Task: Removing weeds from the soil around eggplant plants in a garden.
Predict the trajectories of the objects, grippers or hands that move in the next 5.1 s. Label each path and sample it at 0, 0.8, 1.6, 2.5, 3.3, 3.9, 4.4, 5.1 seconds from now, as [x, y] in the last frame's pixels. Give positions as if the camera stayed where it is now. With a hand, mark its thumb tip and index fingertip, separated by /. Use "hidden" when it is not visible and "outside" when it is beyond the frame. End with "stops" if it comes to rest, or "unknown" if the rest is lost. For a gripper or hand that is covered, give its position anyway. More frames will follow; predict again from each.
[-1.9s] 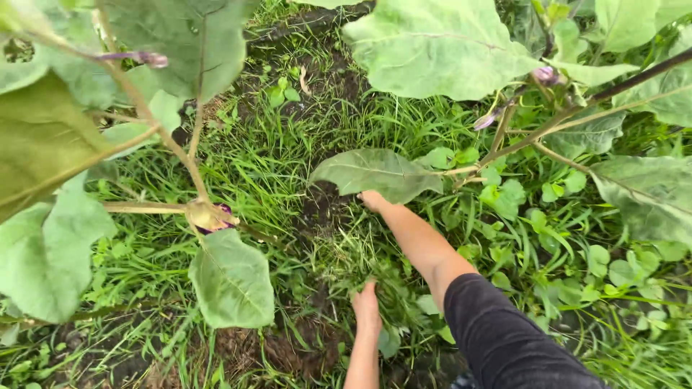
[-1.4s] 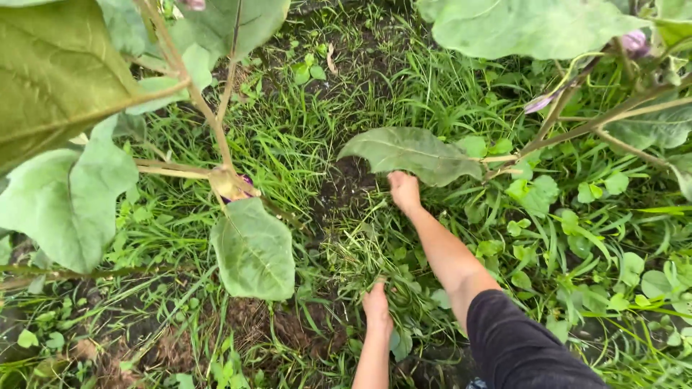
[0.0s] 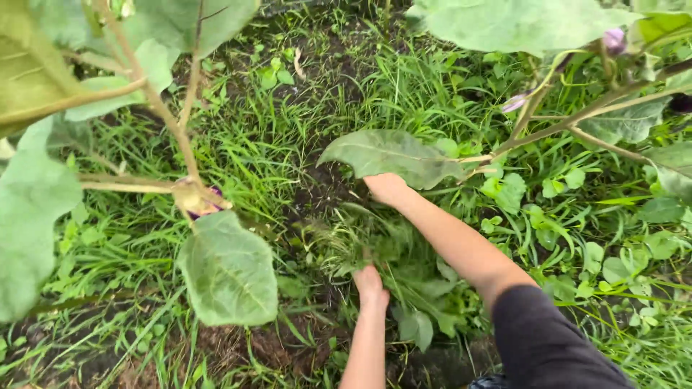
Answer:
large bundle of grass and weeds: [378, 259] [371, 255] [375, 265] [383, 267] [389, 286] [385, 279] [378, 278] [309, 273]
left hand: [364, 249]/[360, 247] [370, 253]/[371, 251] [354, 254]/[361, 262] [367, 255]/[373, 262] [373, 265]/[377, 275] [380, 255]/[388, 257] [368, 252]/[378, 242] [315, 262]/[305, 257]
right hand: [372, 189]/[360, 169] [394, 185]/[394, 187] [391, 158]/[380, 142] [375, 200]/[376, 198] [408, 222]/[406, 220] [408, 250]/[402, 244] [384, 258]/[384, 238] [373, 226]/[358, 189]

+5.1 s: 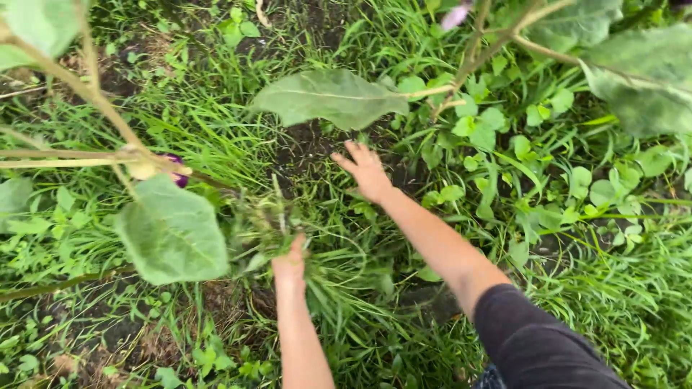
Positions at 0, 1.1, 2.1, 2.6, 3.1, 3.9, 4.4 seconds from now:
large bundle of grass and weeds: [297, 246] [319, 249] [296, 239] [270, 240] [255, 248] [272, 251] [271, 257]
left hand: [301, 234]/[291, 231] [302, 235]/[305, 237] [294, 232]/[295, 228] [278, 237]/[279, 232] [255, 244]/[258, 252] [272, 244]/[262, 243] [260, 251]/[253, 249]
right hand: [354, 190]/[333, 155] [386, 185]/[381, 180] [314, 171]/[318, 181] [279, 234]/[273, 225] [253, 181]/[276, 156] [270, 161]/[272, 158] [273, 202]/[268, 197]

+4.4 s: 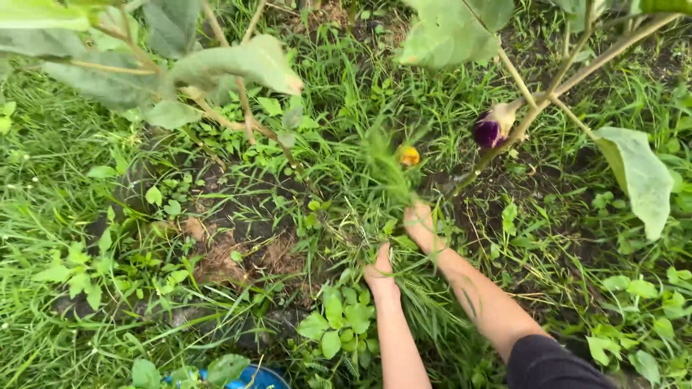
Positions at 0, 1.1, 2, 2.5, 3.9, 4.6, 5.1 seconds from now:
large bundle of grass and weeds: [389, 254] [379, 248] [372, 258] [375, 252] outside outside outside
left hand: [385, 242]/[375, 238] [382, 241]/[376, 238] [373, 252]/[363, 255] [379, 250]/[370, 252] outside outside outside
right hand: [404, 205]/[399, 199] [380, 204]/[381, 196] [408, 153]/[420, 138] [395, 154]/[414, 146] outside outside [383, 228]/[379, 197]

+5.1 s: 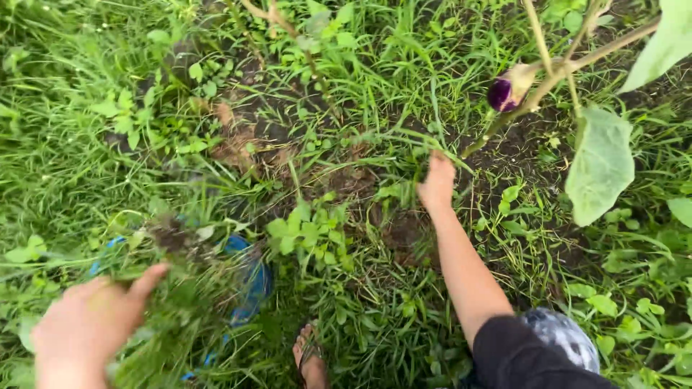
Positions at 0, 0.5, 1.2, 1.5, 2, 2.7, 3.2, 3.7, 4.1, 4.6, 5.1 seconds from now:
large bundle of grass and weeds: [173, 297] [176, 269] stops
clump of broadleaf weeds with grass: [308, 236] [308, 236] [308, 236] [308, 236] [308, 236] [308, 236] [308, 236] [318, 203] [399, 101] [326, 182] [329, 120]
right hand: [426, 181]/[435, 150] [399, 174]/[395, 163] [424, 165]/[419, 161] [440, 173]/[441, 169] [459, 154]/[468, 141] [467, 152]/[465, 154] [387, 176]/[387, 173] [358, 214]/[355, 209] [396, 136]/[385, 133] [328, 202]/[324, 164] [367, 120]/[356, 111]

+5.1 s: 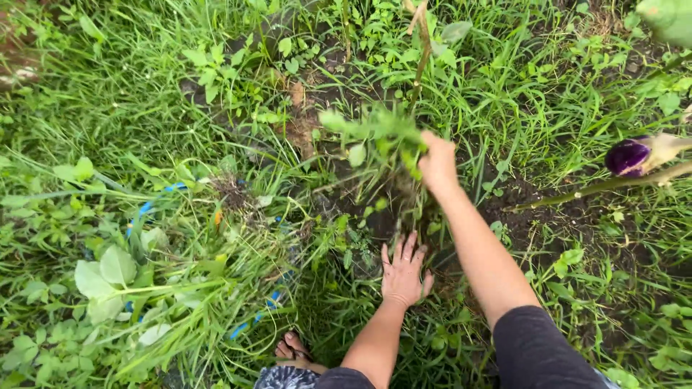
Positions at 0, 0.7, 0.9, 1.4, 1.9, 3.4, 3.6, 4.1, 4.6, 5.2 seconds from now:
clump of broadleaf weeds with grass: [384, 146] [342, 161] [147, 136] [164, 281] [147, 296] stops
handful of long grass blades: hidden hidden hidden hidden hidden [350, 177] [374, 154] [374, 143] [335, 139] [372, 127]
left hand: [428, 275]/[422, 246] [426, 266]/[418, 236] [419, 266]/[412, 235] [418, 266]/[411, 238] [421, 279]/[409, 246] [383, 244]/[380, 233] [356, 220]/[343, 203] [359, 227]/[342, 205] [358, 227]/[338, 198] [360, 227]/[341, 199]
right hand: [415, 148]/[406, 137] [417, 150]/[404, 116] [315, 140]/[274, 82] [235, 271]/[194, 256] [324, 189]/[316, 171] [372, 180]/[373, 179] [387, 163]/[396, 149] [394, 149]/[389, 150] [351, 149]/[348, 136] [392, 149]/[392, 133]

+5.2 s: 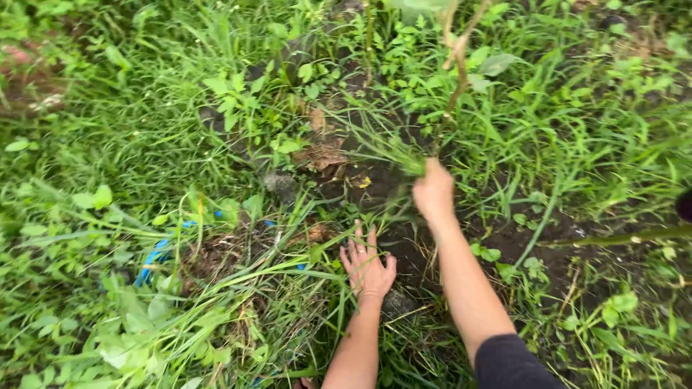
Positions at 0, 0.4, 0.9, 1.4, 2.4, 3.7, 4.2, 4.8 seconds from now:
handful of long grass blades: [402, 155] [460, 149] [462, 118] [506, 146] [501, 226] [464, 225] [373, 227] [383, 200]
left hand: [388, 256]/[369, 226] [387, 257]/[369, 225] [389, 257]/[370, 226] [386, 258]/[366, 227] [360, 237]/[358, 238] [372, 233]/[368, 230] [362, 246]/[361, 238] [378, 219]/[378, 209]
right hand: [423, 177]/[423, 161] [455, 159]/[480, 134] [462, 141]/[465, 124] [485, 162]/[494, 152] [489, 253]/[491, 244] [464, 252]/[468, 241] [383, 253]/[381, 243] [388, 227]/[384, 218]

